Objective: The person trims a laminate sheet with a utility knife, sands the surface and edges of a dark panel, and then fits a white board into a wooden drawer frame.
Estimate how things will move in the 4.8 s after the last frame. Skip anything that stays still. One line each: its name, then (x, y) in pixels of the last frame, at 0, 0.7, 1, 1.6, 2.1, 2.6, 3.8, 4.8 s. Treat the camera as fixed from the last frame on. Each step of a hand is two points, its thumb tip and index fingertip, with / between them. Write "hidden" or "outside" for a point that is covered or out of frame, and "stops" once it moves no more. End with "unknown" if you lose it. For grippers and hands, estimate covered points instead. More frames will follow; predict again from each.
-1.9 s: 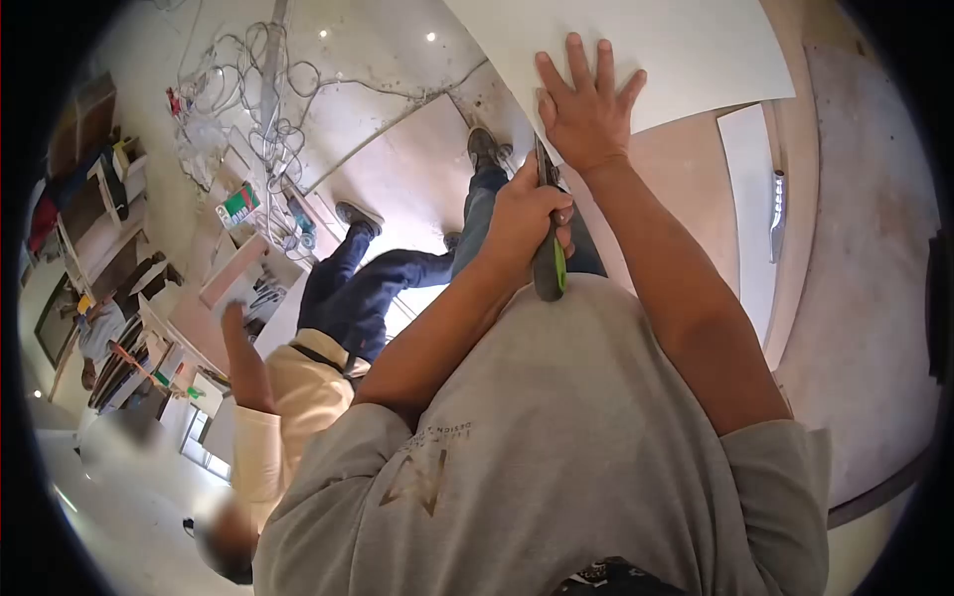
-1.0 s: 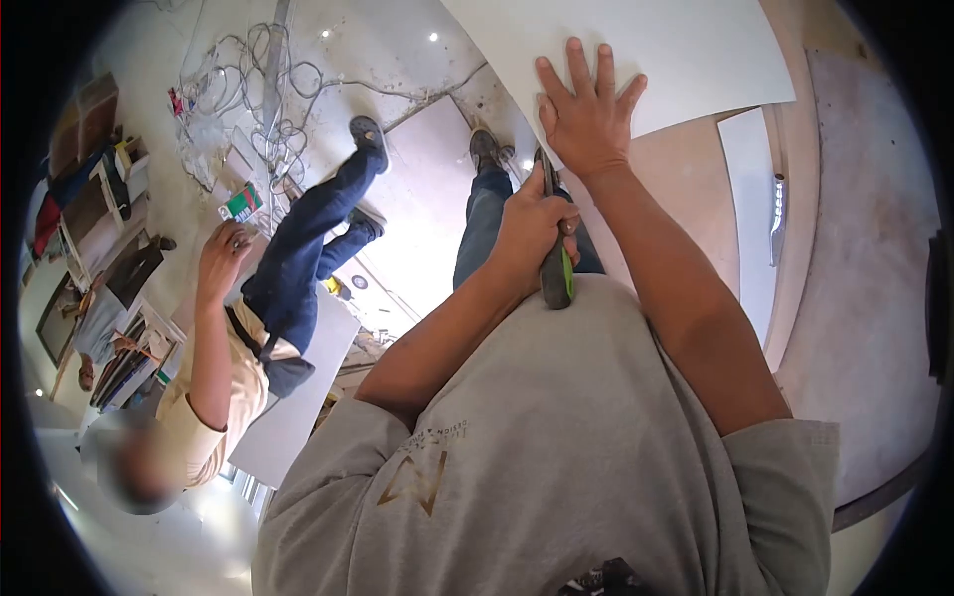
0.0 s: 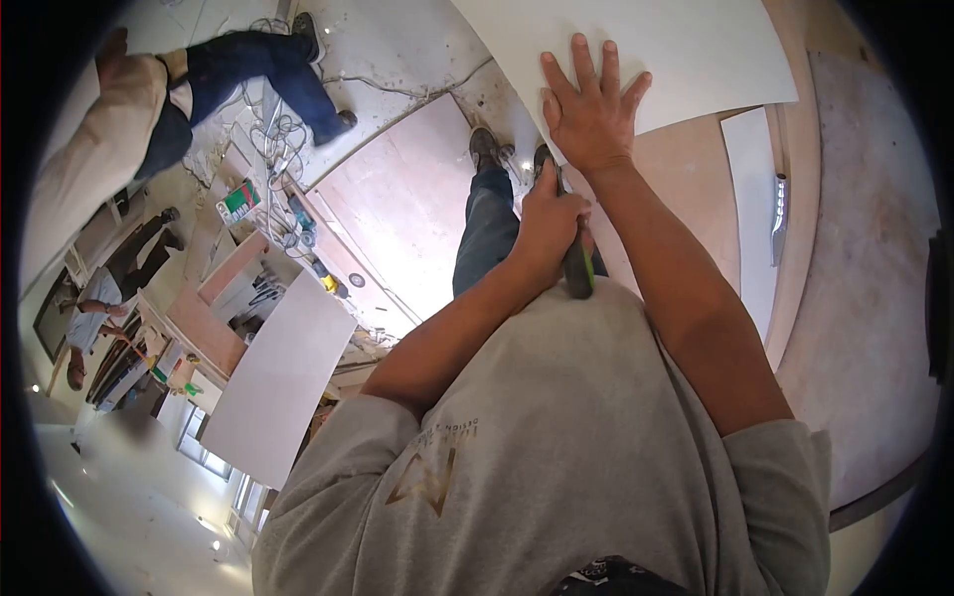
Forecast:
hand file with green and black handle: (572, 241) (575, 230) (578, 240) (570, 220) (568, 214) (505, 76) (568, 137) (515, 37)
left hand: (586, 203)/(580, 181) (585, 183)/(574, 163) (585, 189)/(573, 171) (577, 177)/(571, 151) (566, 163)/(558, 126) (509, 44)/(509, 41) (537, 91)/(513, 72) (488, 9)/outside
right hand: (550, 95)/(548, 59) (550, 90)/(548, 54) (550, 91)/(546, 57) (551, 91)/(546, 56) (549, 96)/(546, 61) (551, 92)/(547, 57) (560, 92)/(555, 58) (550, 75)/(543, 39)

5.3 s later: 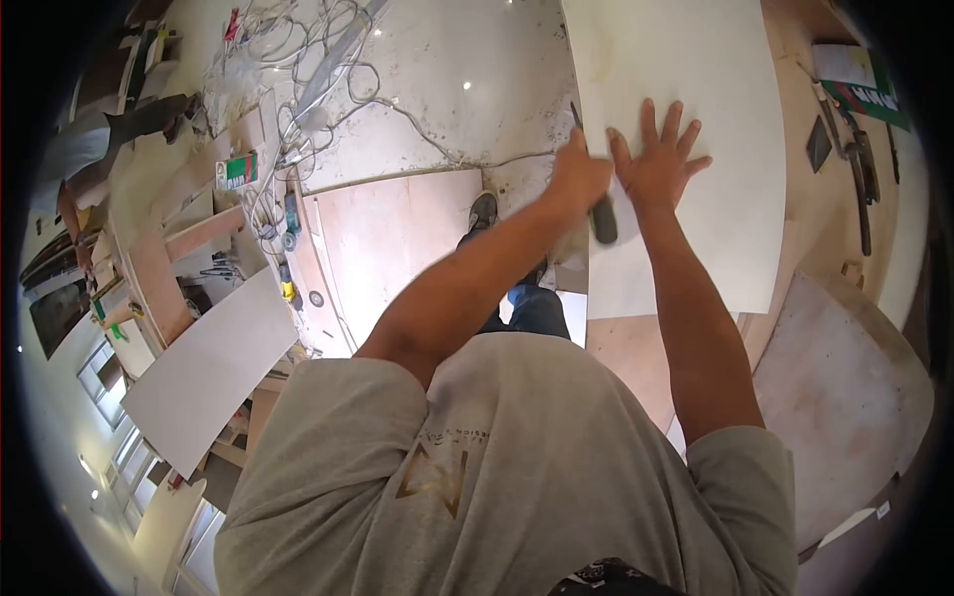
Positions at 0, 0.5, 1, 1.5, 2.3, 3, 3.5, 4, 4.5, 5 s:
hand file with green and black handle: (596, 188) (595, 238) (600, 158) (588, 108) (680, 103) (812, 248) stops
folded black sandpaper with yellow backing: (818, 145) (818, 145) (818, 145) (818, 145) (818, 145) (818, 145) (729, 63) (600, 259) (596, 286) (597, 166)
left hand: (606, 170)/(600, 145) (613, 201)/(606, 174) (609, 116)/(597, 98) (603, 88)/(589, 66) (694, 146)/(694, 84) (819, 148)/(822, 124) (729, 66)/(726, 37) (604, 280)/(594, 260) (610, 303)/(579, 253) (614, 185)/(571, 146)
right hand: (618, 131)/(651, 101) (613, 134)/(649, 102) (614, 136)/(648, 105) (614, 135)/(649, 102) (617, 145)/(651, 109) (678, 143)/(671, 117) (620, 133)/(657, 110) (623, 132)/(660, 106) unknown

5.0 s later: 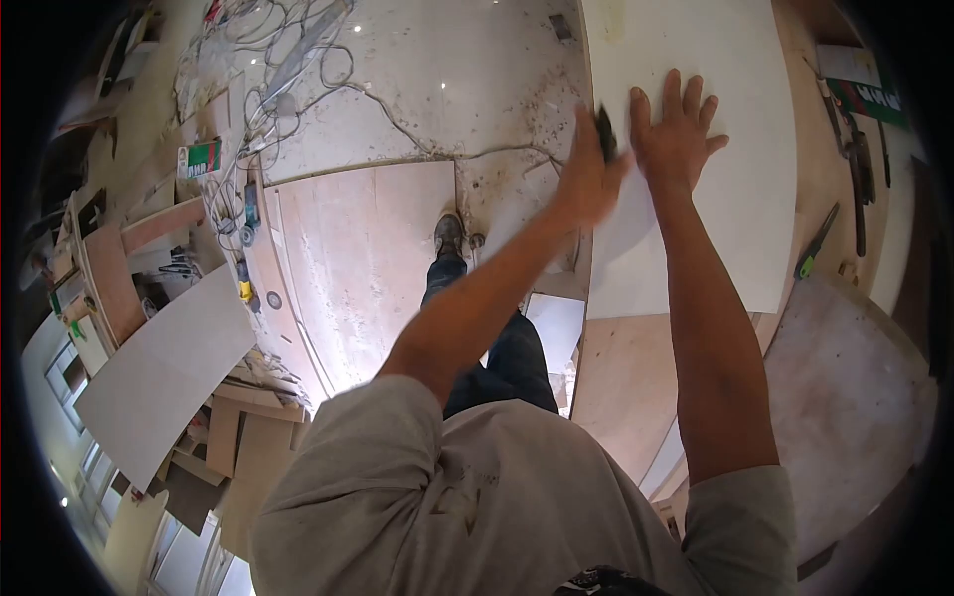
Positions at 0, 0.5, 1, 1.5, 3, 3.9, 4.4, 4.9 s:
folded black sandpaper with yellow backing: (604, 134) (591, 20) (598, 115) (588, 30) (598, 291) (595, 166) (592, 263) (595, 229)
left hand: (627, 154)/(574, 110) (618, 33)/(587, 23) (623, 131)/(573, 88) (614, 35)/(564, 6) (612, 309)/(575, 252) (624, 185)/(575, 143) (622, 274)/(577, 218) (627, 240)/(574, 195)
right hand: (638, 95)/(679, 73) (637, 94)/(677, 73) (638, 97)/(677, 75) (635, 102)/(671, 77) (634, 95)/(670, 71) (625, 235)/(640, 200) stops

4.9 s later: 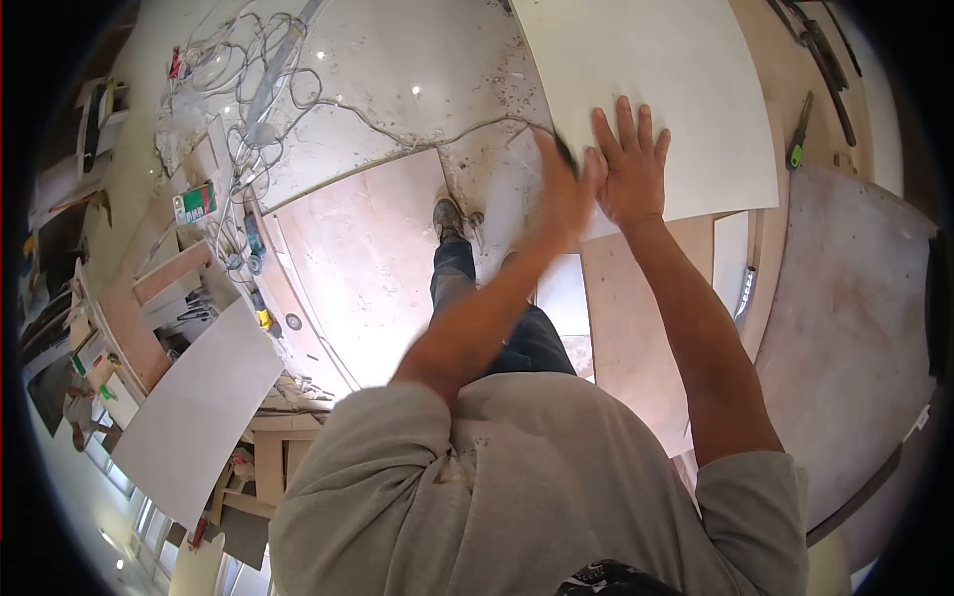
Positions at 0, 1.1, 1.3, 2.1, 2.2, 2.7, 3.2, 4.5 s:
white laminate sheet with dark brown back: (660, 98) (660, 98) (660, 98) (660, 98) (660, 98) (660, 98) (660, 98) (588, 67)
folded black sandpaper with yellow backing: (565, 153) (563, 161) (551, 109) outside outside outside (682, 74) hidden
left hand: (595, 151)/(536, 126) (584, 157)/(540, 138) (572, 106)/(530, 100) outside outside outside (721, 56)/(688, 56) outside
right hand: (594, 147)/(597, 111) (595, 148)/(600, 110) (593, 150)/(599, 113) (593, 145)/(602, 111) (592, 145)/(601, 110) (592, 154)/(603, 122) (666, 102)/(717, 103) (760, 109)/(804, 133)

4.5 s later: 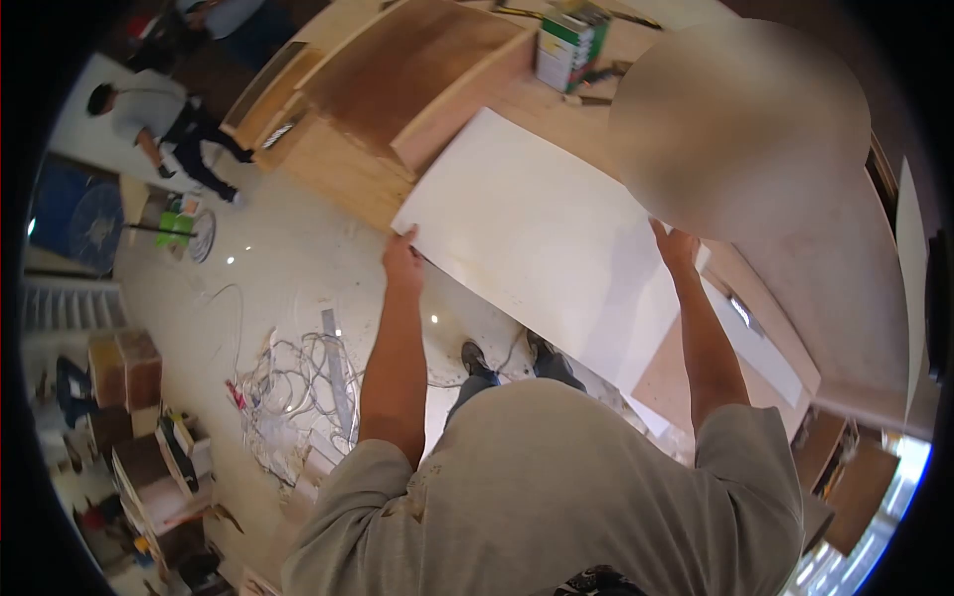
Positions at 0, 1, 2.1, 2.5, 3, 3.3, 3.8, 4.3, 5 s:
white laminate sheet with dark brown back: (544, 246) (561, 242) (603, 141) (702, 247) (557, 210) (548, 267) (547, 309) (558, 320) (574, 287)
folded black sandpaper with yellow backing: hidden (652, 191) (652, 191) (652, 191) (652, 191) (652, 191) (652, 191) (660, 192) (510, 253)
left hand: (412, 228)/(405, 226) (440, 252)/(441, 261) (468, 224)/(467, 209) (383, 412)/(392, 368) (495, 327)/(520, 295) (513, 368)/(536, 354) (529, 288)/(524, 260) (656, 220)/(654, 184) (496, 279)/(498, 252)
right hand: (650, 222)/(681, 199) (665, 218)/(682, 224) (708, 182)/(706, 183) (562, 227)/(535, 175) (636, 269)/(633, 228) (687, 393)/(671, 372) (641, 424)/(631, 432) (667, 418)/(648, 422) (671, 397)/(651, 407)

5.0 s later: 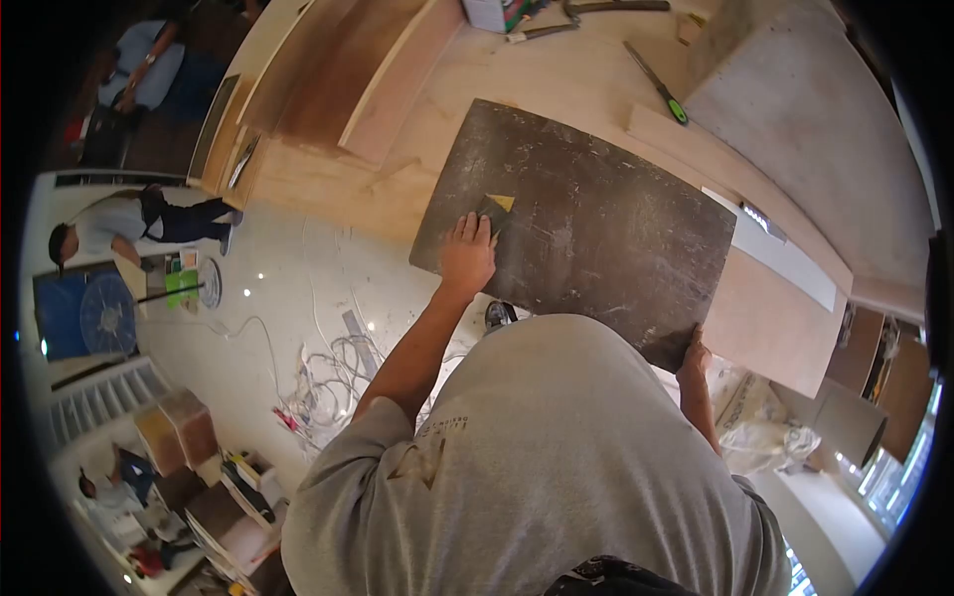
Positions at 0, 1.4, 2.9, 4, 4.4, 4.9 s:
white laminate sheet with dark brown back: (578, 226) (569, 208) stops
folded black sandpaper with yellow backing: (493, 213) (625, 172) (591, 210) (427, 304) (442, 315) (425, 291)
left hand: (487, 243)/(481, 216) (587, 171)/(601, 155) (573, 233)/(587, 211) (418, 305)/(422, 298) (418, 324)/(426, 317) (408, 291)/(415, 288)
right hand: (702, 323)/(684, 335) (618, 235)/(657, 212) (634, 238)/(652, 212) (514, 256)/(526, 229) (453, 296)/(456, 292) (444, 264)/(446, 267)

